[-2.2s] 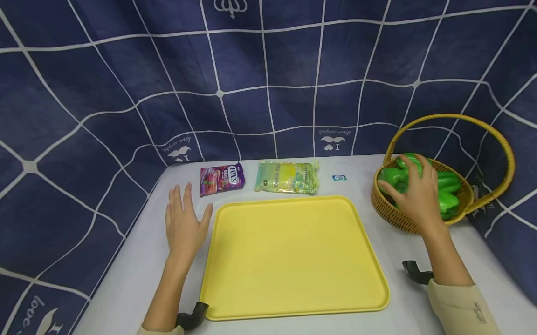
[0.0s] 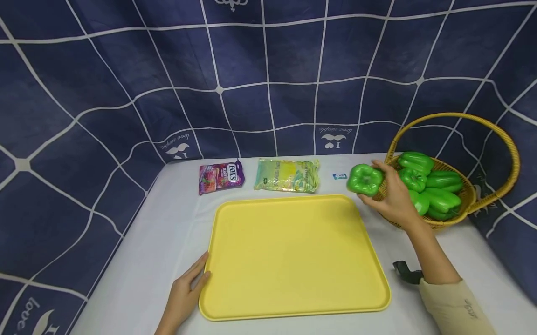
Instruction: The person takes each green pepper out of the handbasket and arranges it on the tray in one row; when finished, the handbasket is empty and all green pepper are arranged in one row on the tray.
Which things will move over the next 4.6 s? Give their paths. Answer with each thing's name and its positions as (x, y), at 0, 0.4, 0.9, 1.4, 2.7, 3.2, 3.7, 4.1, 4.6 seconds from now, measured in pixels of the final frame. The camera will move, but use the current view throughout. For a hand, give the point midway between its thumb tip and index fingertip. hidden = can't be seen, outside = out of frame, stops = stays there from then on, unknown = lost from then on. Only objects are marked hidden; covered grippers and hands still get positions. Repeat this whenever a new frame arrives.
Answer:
green bell pepper: (365, 180) (297, 193) (247, 215) (221, 217) stops
right hand: (366, 180) (294, 194) (240, 214) (214, 216) (281, 199) (394, 172) (418, 171) (411, 174) (416, 171)

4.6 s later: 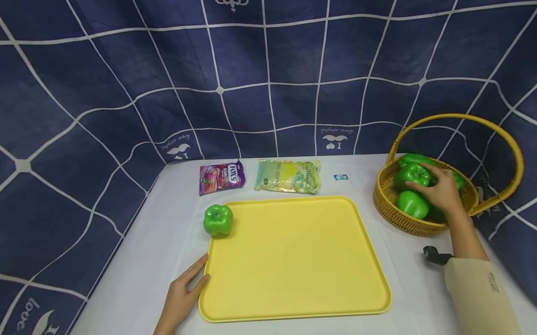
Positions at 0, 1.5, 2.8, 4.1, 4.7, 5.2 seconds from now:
green bell pepper: (413, 178) (268, 208) (245, 216) stops
right hand: (418, 172) (259, 209) (233, 213) (388, 178) (418, 191) (416, 191)

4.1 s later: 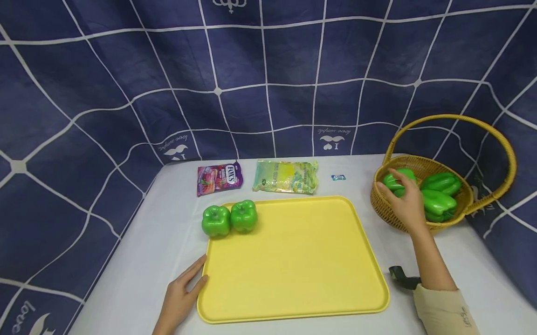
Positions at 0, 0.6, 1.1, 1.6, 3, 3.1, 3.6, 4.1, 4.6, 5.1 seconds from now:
green bell pepper: hidden (406, 201) (405, 200) (404, 197) (412, 192) (412, 192) (409, 187) (405, 188) (395, 187) (378, 189)
right hand: (385, 177) (414, 191) (412, 191) (409, 192) (421, 186) (420, 185) (413, 184) (405, 185) (392, 187) (372, 189)

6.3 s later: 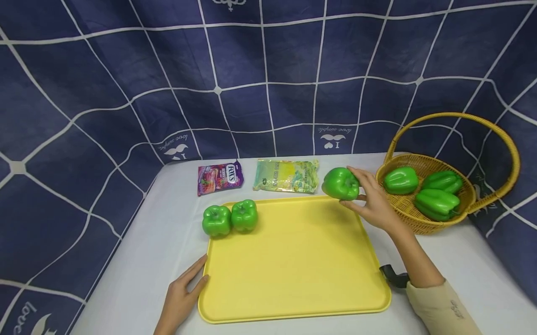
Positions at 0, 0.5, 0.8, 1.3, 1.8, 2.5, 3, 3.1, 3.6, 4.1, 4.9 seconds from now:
green bell pepper: (341, 183) (290, 197) (278, 210) (271, 214) stops
right hand: (344, 186) (290, 199) (276, 209) (269, 212) (274, 211) (378, 180) (407, 171) (406, 172) (406, 178) (411, 176) (402, 177)

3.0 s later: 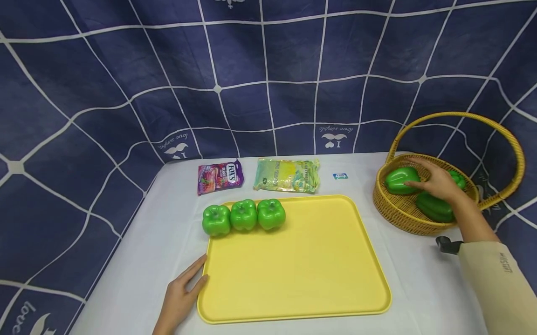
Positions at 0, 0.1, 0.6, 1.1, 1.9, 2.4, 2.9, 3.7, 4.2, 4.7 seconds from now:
green bell pepper: (402, 181) (402, 181) (403, 180) (407, 179) (406, 178) (350, 186) (315, 212) (298, 215) stops
right hand: (409, 171) (408, 172) (408, 178) (413, 176) (404, 177) (341, 186) (306, 215) (289, 217) (290, 216) (352, 197)

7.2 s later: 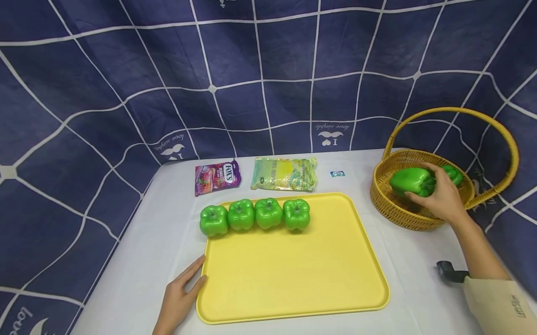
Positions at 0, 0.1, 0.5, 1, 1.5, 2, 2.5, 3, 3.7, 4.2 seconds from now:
green bell pepper: (412, 181) (410, 181) (391, 180) (335, 206) (323, 210) stops
green bell pepper: (452, 174) (452, 174) (452, 174) (452, 174) (452, 174) (452, 174) (452, 174) (432, 180) stops
right hand: (418, 180) (416, 179) (386, 178) (328, 206) (314, 211) (315, 210) (381, 184) (424, 173) (431, 179) (435, 181)

